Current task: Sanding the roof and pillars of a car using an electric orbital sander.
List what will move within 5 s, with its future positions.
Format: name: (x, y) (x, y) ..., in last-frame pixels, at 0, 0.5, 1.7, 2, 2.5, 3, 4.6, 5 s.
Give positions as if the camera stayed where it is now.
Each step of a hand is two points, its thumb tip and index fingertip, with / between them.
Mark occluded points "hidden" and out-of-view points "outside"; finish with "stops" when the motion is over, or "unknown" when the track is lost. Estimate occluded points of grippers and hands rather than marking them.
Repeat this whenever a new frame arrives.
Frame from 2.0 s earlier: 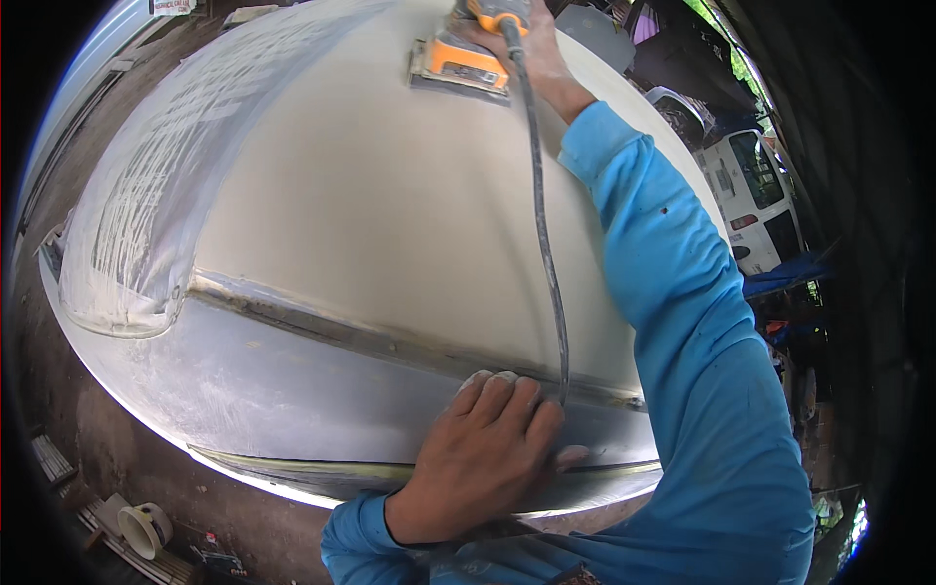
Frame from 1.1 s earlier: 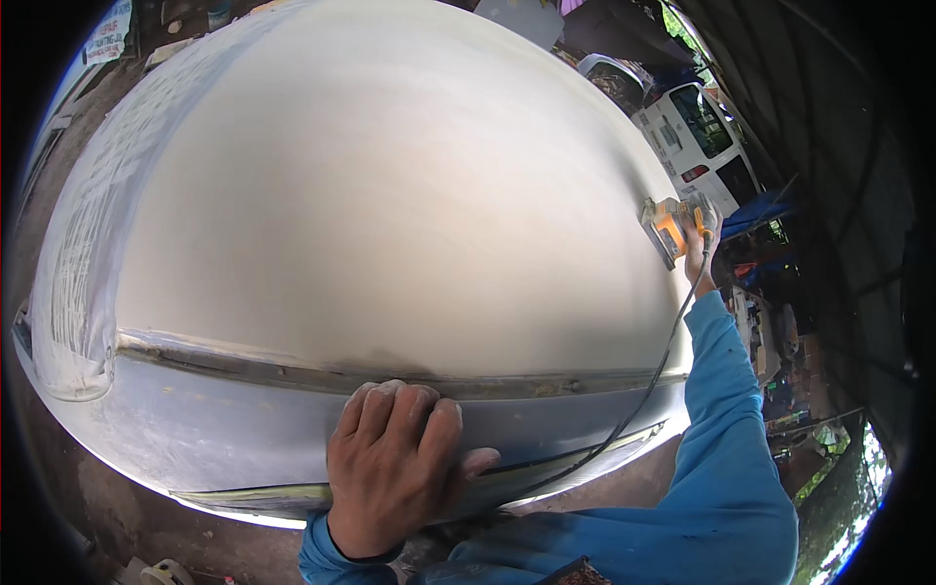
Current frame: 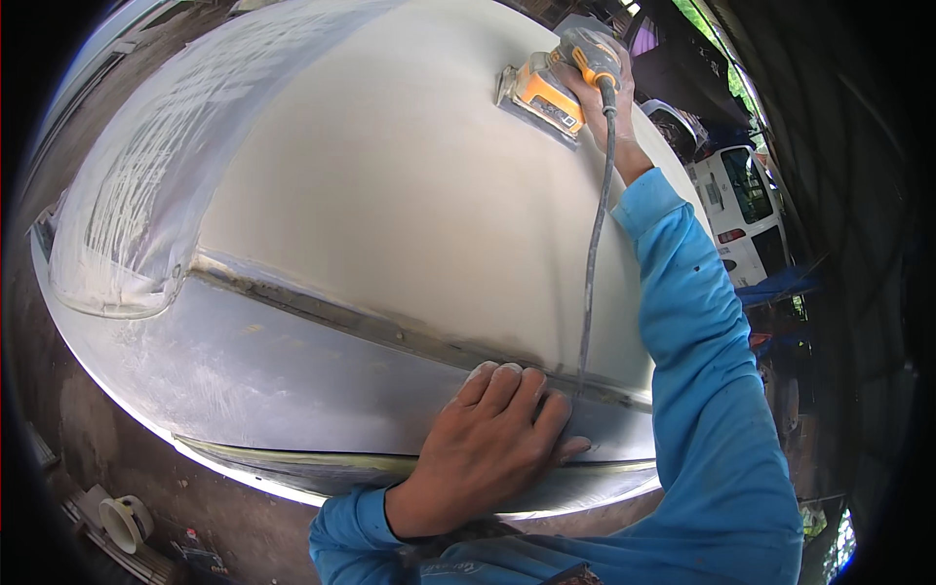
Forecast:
orange and grey corded orbital sander: (559, 85) (447, 41) (720, 324) (721, 318) (706, 284) (630, 191) (632, 188) (663, 265)
left hand: (573, 443)/(541, 411) (550, 432)/(527, 409) (595, 157)/(572, 113) (608, 215)/(589, 160) (609, 349)/(613, 281) (634, 290)/(644, 227) (658, 182)/(658, 135) (670, 258)/(686, 213)
right hand: (552, 68)/(589, 38) (436, 34)/outside (723, 323)/(742, 305) (723, 316)/(743, 297) (702, 282)/(731, 259) (640, 195)/(660, 157) (693, 320)/(702, 300) (680, 337)/(687, 318)

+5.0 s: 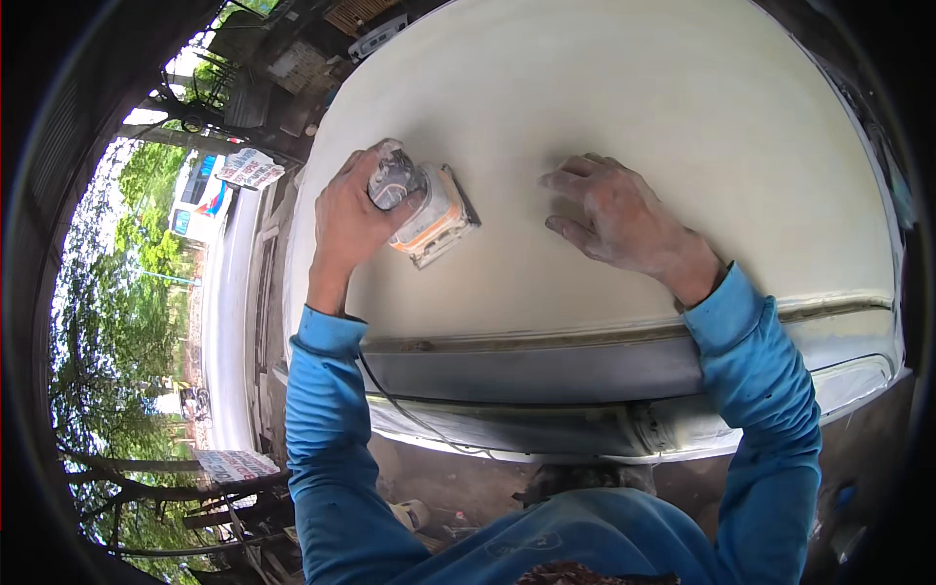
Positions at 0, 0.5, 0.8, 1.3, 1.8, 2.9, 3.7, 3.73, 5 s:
orange and grey corded orbital sander: (420, 203) (392, 104) (445, 114) (372, 141) (448, 153) (393, 108) (388, 120) (384, 121) (433, 193)
left hand: (416, 194)/(396, 146) (391, 82)/(360, 65) (439, 99)/(419, 57) (372, 113)/(345, 101) (450, 137)/(433, 91) (396, 85)/(375, 66) (388, 100)/(371, 76) (385, 99)/(367, 77) (423, 188)/(415, 144)
right hand: (558, 219)/(554, 186) (571, 201)/(563, 165) (573, 204)/(563, 166) (581, 190)/(576, 153) (581, 184)/(570, 148) (583, 175)/(582, 142) (582, 172)/(581, 137) (581, 170)/(580, 135) (532, 178)/(535, 150)

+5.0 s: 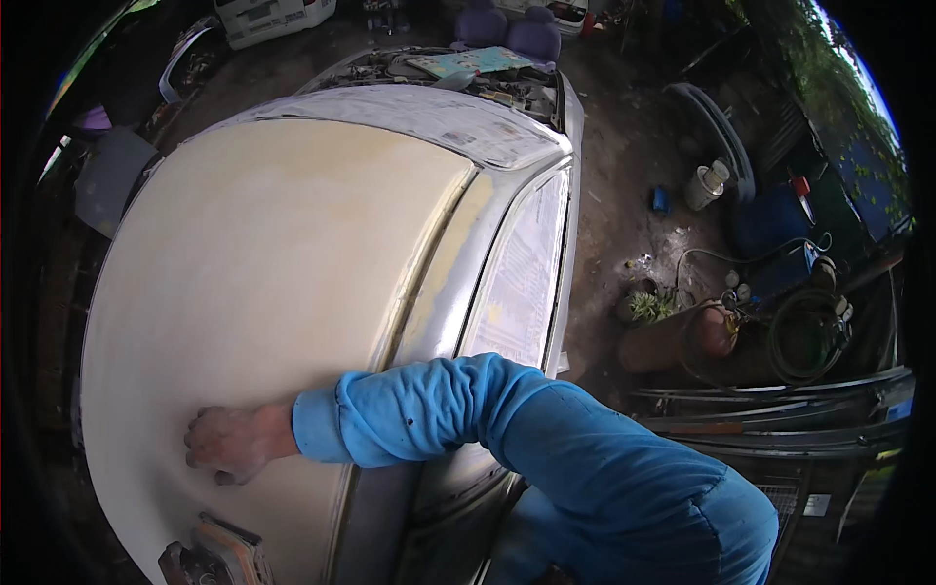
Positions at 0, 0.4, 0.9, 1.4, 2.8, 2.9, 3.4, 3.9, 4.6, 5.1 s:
orange and grey corded orbital sander: (212, 559) (148, 548) (233, 563) (183, 552) (175, 555) (169, 556) (246, 574) (202, 569) (167, 547) (202, 533)
left hand: (205, 563)/(173, 545) (126, 534)/(109, 522) (224, 577)/(183, 549) (168, 550)/(138, 535) (156, 546)/(132, 535) (150, 545)/(128, 537) outside/(198, 563) (186, 565)/(155, 552) (151, 537)/(130, 533) (188, 524)/(149, 506)
right hand: (227, 483)/(209, 464) (225, 479)/(212, 460) (231, 469)/(205, 449) (235, 461)/(212, 441) (237, 447)/(214, 431) (236, 450)/(214, 433) (239, 450)/(214, 432) (234, 450)/(210, 431) (235, 452)/(211, 436) (240, 441)/(211, 434)

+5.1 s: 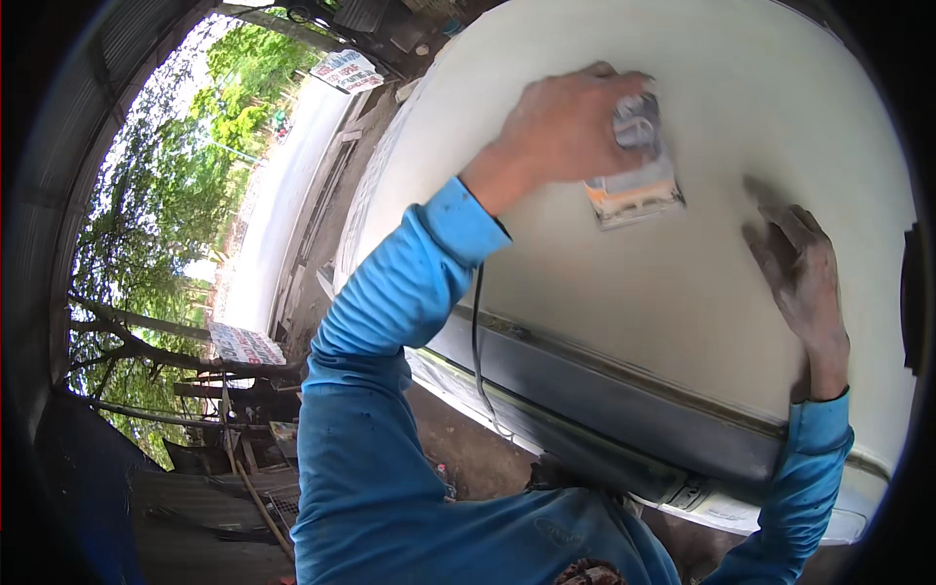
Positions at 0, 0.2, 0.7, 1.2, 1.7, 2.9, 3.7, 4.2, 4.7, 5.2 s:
orange and grey corded orbital sander: (632, 168) (565, 82) (652, 198) (574, 82) (603, 88) (604, 83) (609, 77) (592, 56) (671, 139) (573, 58)
left hand: (639, 148)/(636, 87) (575, 61)/(554, 27) (634, 165)/(658, 108) (582, 58)/(566, 26) (611, 62)/(596, 25) (615, 60)/(597, 22) (621, 54)/(602, 17) (607, 34)/(585, 8) (669, 109)/(669, 57) (581, 36)/(571, 7)
right hand: (766, 246)/(771, 207) (761, 244)/(768, 209) (756, 244)/(766, 211) (749, 237)/(761, 204) (751, 239)/(762, 204) (747, 236)/(760, 200) (746, 234)/(759, 197) (750, 240)/(762, 204) stops

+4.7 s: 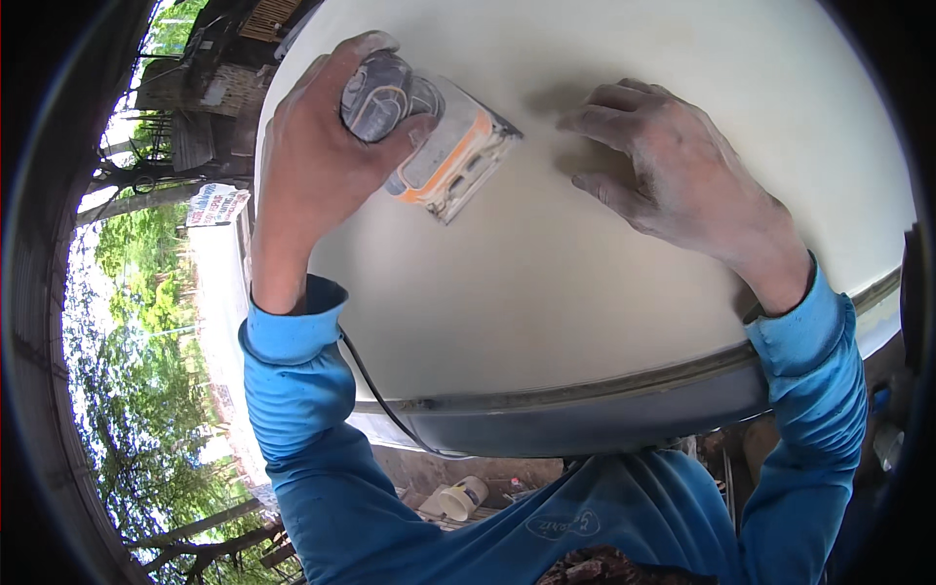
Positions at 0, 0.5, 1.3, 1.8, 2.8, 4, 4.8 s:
orange and grey corded orbital sander: (431, 136) (324, 112) (348, 188) (360, 100) (443, 172) (325, 169) (322, 198)
left hand: (404, 110)/(370, 55) (312, 90)/(291, 68) (332, 183)/(308, 134) (353, 72)/(324, 48) (426, 160)/(389, 86) (311, 148)/(285, 127) (308, 180)/(280, 154)
right hand: (593, 173)/(579, 123) (594, 171)/(579, 121) (591, 163)/(578, 115) (585, 163)/(573, 116) (594, 155)/(587, 111) (596, 149)/(584, 101) (597, 149)/(580, 100)

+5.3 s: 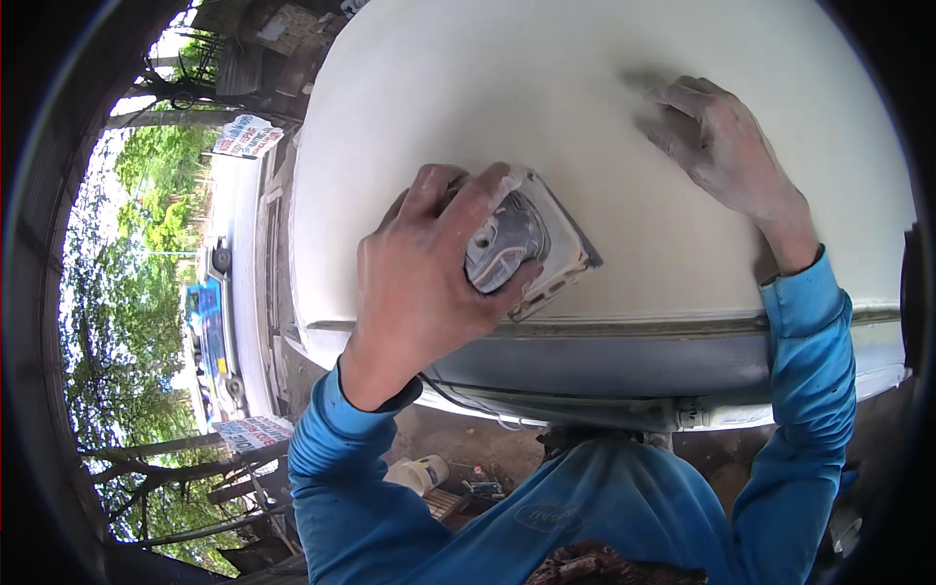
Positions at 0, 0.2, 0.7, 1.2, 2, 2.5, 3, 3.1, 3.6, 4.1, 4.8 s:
orange and grey corded orbital sander: (524, 244) (439, 181) (351, 159) (362, 155) (476, 61) (481, 58) (466, 57) (457, 62) (516, 70) (599, 36) (458, 47)
left hand: (501, 243)/(485, 164) (429, 165)/(395, 106) (338, 136)/(313, 120) (347, 133)/(321, 118) (471, 33)/(436, 1) (476, 29)/outside (462, 28)/outside (455, 35)/(416, 7) (511, 33)/(481, 7) (519, 31)/(493, 9) (576, 341)/(496, 269)
right hand: (661, 129)/(661, 90) (657, 144)/(654, 97) (481, 118)/(494, 57) (486, 87)/(507, 32) (628, 210)/(619, 143) (619, 208)/(614, 155) unknown

